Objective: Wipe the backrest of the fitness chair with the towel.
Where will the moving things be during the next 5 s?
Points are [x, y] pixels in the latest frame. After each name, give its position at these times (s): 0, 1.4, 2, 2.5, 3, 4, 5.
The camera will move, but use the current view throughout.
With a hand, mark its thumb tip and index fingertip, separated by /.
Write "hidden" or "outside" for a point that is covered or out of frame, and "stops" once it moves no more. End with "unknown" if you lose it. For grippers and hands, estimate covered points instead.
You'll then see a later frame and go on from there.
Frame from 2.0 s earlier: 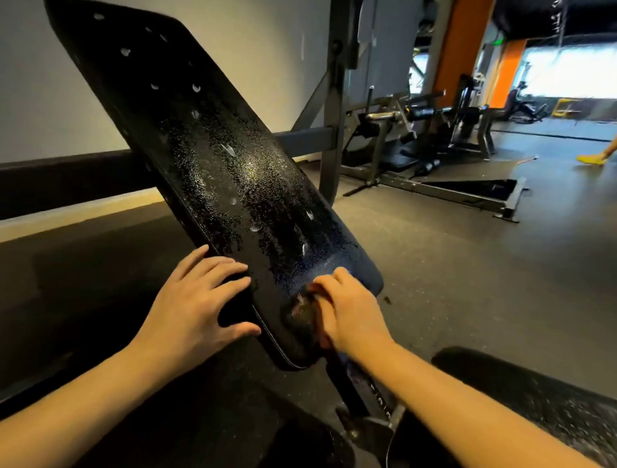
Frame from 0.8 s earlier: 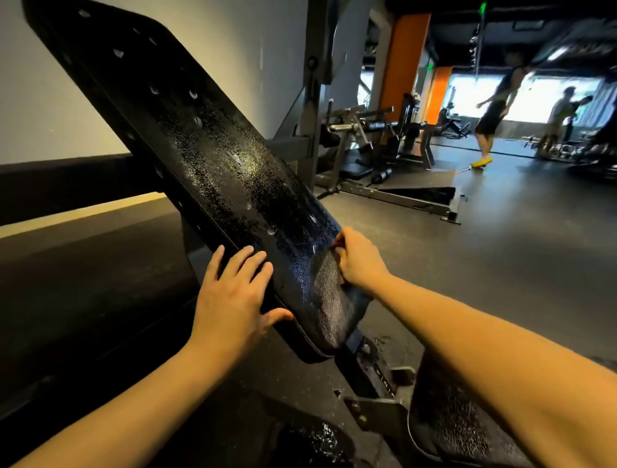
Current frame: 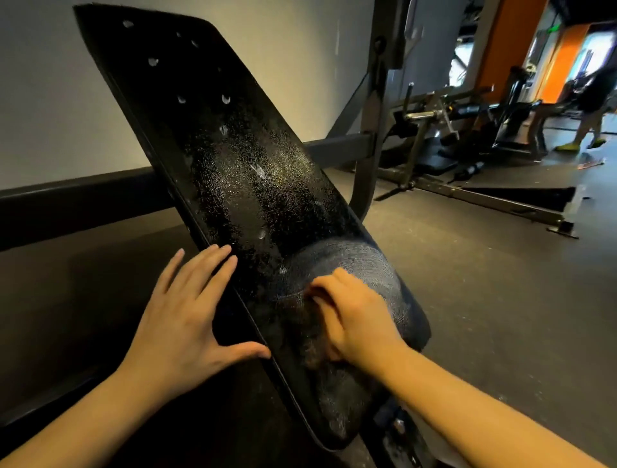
small reddish-brown towel: [317, 314] [269, 302] [394, 301] [410, 314] [295, 315] [246, 239] [281, 208]
left hand: [271, 350]/[236, 263] [272, 352]/[216, 254] [276, 349]/[213, 253] [272, 353]/[214, 254] [271, 348]/[217, 253] [196, 203]/[186, 168] [196, 213]/[175, 170]
right hand: [317, 294]/[313, 287] [267, 300]/[259, 291] [397, 293]/[393, 285] [415, 310]/[412, 305] [294, 305]/[290, 294] [244, 237]/[241, 230] [276, 202]/[274, 200]

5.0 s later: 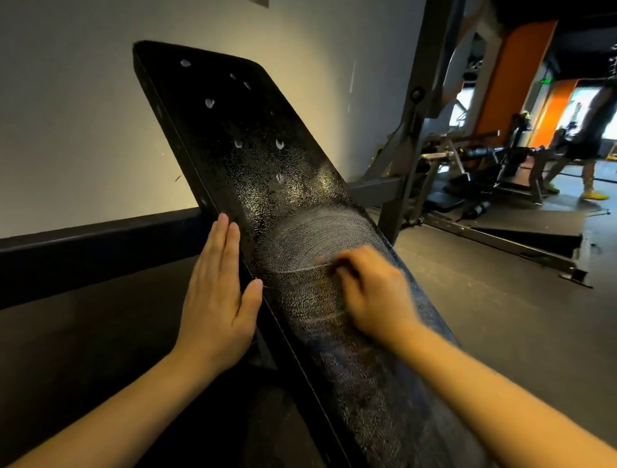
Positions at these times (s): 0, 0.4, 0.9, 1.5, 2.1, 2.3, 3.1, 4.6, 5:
small reddish-brown towel: [344, 271] [313, 325] [349, 347] [403, 320] [421, 305] [363, 426] outside [432, 367] [354, 412]
left hand: [258, 277]/[235, 225] [257, 274]/[234, 221] [268, 276]/[237, 220] [264, 277]/[240, 223] [347, 415]/[277, 290] [345, 432]/[279, 296] outside/[277, 316] outside/[279, 317] [294, 411]/[273, 318]
right hand: [341, 265]/[336, 260] [312, 321]/[306, 310] [350, 342]/[343, 331] [401, 314]/[397, 307] [424, 302]/[423, 300] [363, 422]/[355, 405] outside [435, 368]/[425, 349] [361, 398]/[348, 380]

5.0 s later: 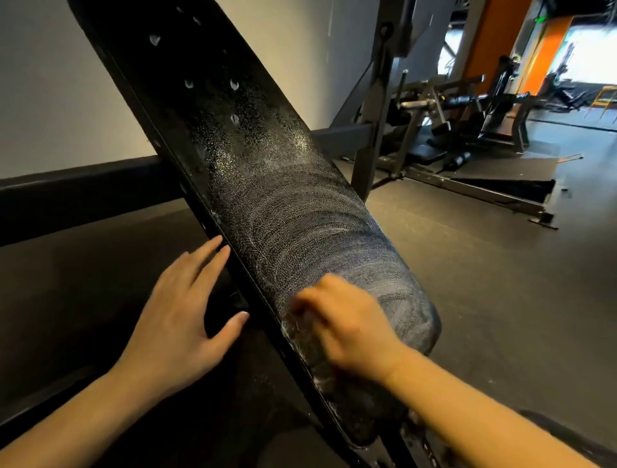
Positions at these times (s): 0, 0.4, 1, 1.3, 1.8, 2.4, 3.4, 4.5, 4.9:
small reddish-brown towel: [305, 318] [284, 282] [340, 199] [223, 221] [243, 225] [348, 201] [331, 238] [406, 329] [400, 336]
left hand: [248, 316]/[229, 246] [219, 187]/[194, 148] [206, 184]/[191, 143] [202, 185]/[191, 144] [201, 186]/[193, 146] [206, 188]/[192, 148] [263, 296]/[221, 211] [296, 352]/[240, 261] [299, 350]/[239, 262]
right hand: [310, 307]/[300, 294] [286, 288]/[275, 269] [339, 193]/[335, 188] [226, 223]/[216, 212] [245, 225]/[236, 215] [352, 194]/[350, 189] [333, 232]/[328, 227] [408, 324]/[403, 314] [403, 328]/[394, 319]

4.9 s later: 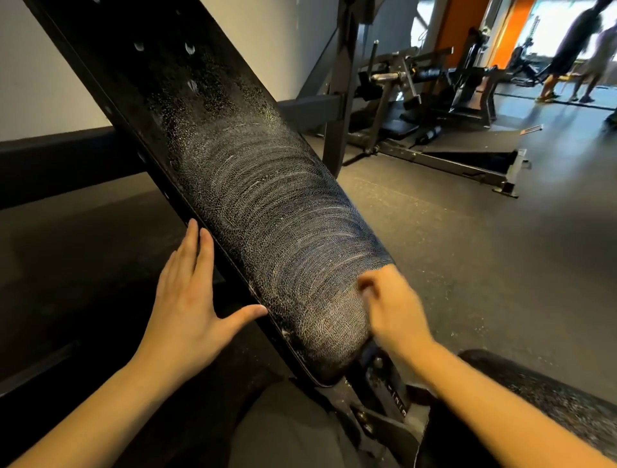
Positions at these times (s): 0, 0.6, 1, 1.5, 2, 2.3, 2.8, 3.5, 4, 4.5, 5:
small reddish-brown towel: [364, 291] [297, 289] [271, 291] [283, 231] [335, 192] [327, 240] [327, 251] [341, 299] [360, 293] [365, 274] [368, 230]
left hand: [267, 305]/[206, 229] [272, 310]/[205, 230] [269, 309]/[207, 226] [267, 310]/[206, 223] [266, 310]/[203, 224] [265, 308]/[199, 221] [267, 308]/[202, 225] [280, 325]/[217, 249] [286, 330]/[221, 248] [287, 330]/[221, 249] [274, 318]/[222, 249]
right hand: [367, 284]/[359, 277] [299, 290]/[290, 280] [276, 287]/[266, 276] [284, 232]/[276, 221] [337, 192]/[338, 190] [319, 227]/[312, 214] [335, 268]/[333, 259] [359, 320]/[345, 301] [378, 317]/[366, 296] [381, 291]/[372, 270] [379, 243]/[370, 225]

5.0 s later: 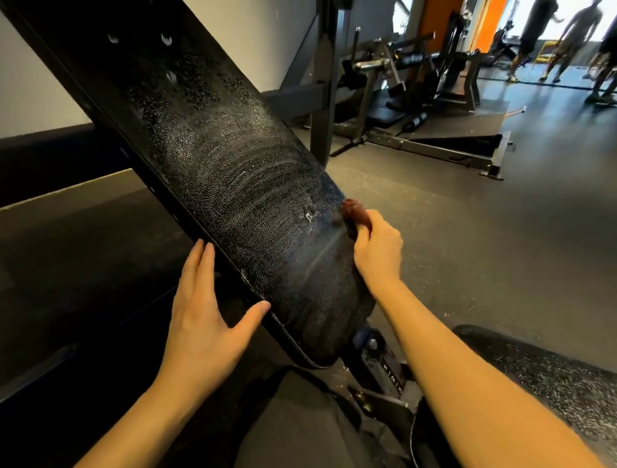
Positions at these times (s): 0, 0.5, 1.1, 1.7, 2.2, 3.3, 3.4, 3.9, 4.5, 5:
small reddish-brown towel: [356, 214] [276, 203] [293, 150] [165, 172] [249, 103] [291, 245] [295, 251] [299, 269] [312, 278] [346, 260]
left hand: [267, 303]/[212, 240] [201, 225]/[157, 188] [189, 221]/[156, 177] [186, 201]/[140, 158] [187, 199]/[139, 159] [221, 245]/[226, 221] [259, 246]/[253, 214] [278, 241]/[270, 234] [288, 256]/[271, 257] [243, 265]/[231, 254]
right hand: [367, 226]/[357, 210] [287, 225]/[269, 205] [309, 161]/[300, 147] [208, 181]/[178, 170] [269, 112]/[262, 102] [297, 239]/[284, 225] [297, 243]/[284, 228] [313, 233]/[278, 227] [333, 238]/[340, 222] [342, 270]/[352, 246]

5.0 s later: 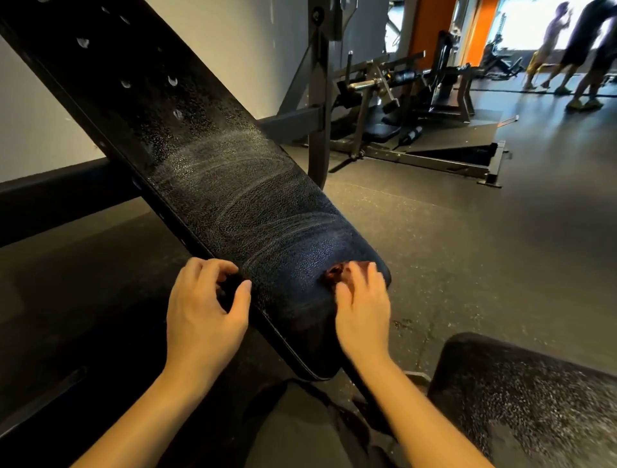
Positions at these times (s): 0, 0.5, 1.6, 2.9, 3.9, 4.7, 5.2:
small reddish-brown towel: [345, 275] [329, 304] [239, 223] [256, 137] [174, 146] [189, 130] [215, 94]
left hand: [247, 284]/[236, 274] [258, 289]/[236, 277] [186, 215]/[165, 203] [136, 172]/[106, 139] [161, 122]/[143, 117] [181, 128]/[186, 120] [101, 114]/[86, 94]
right hand: [341, 284]/[350, 261] [339, 314]/[339, 282] [247, 228]/[233, 199] [258, 145]/[260, 133] [177, 112]/[176, 133] [178, 113]/[185, 116] [211, 89]/[219, 99]

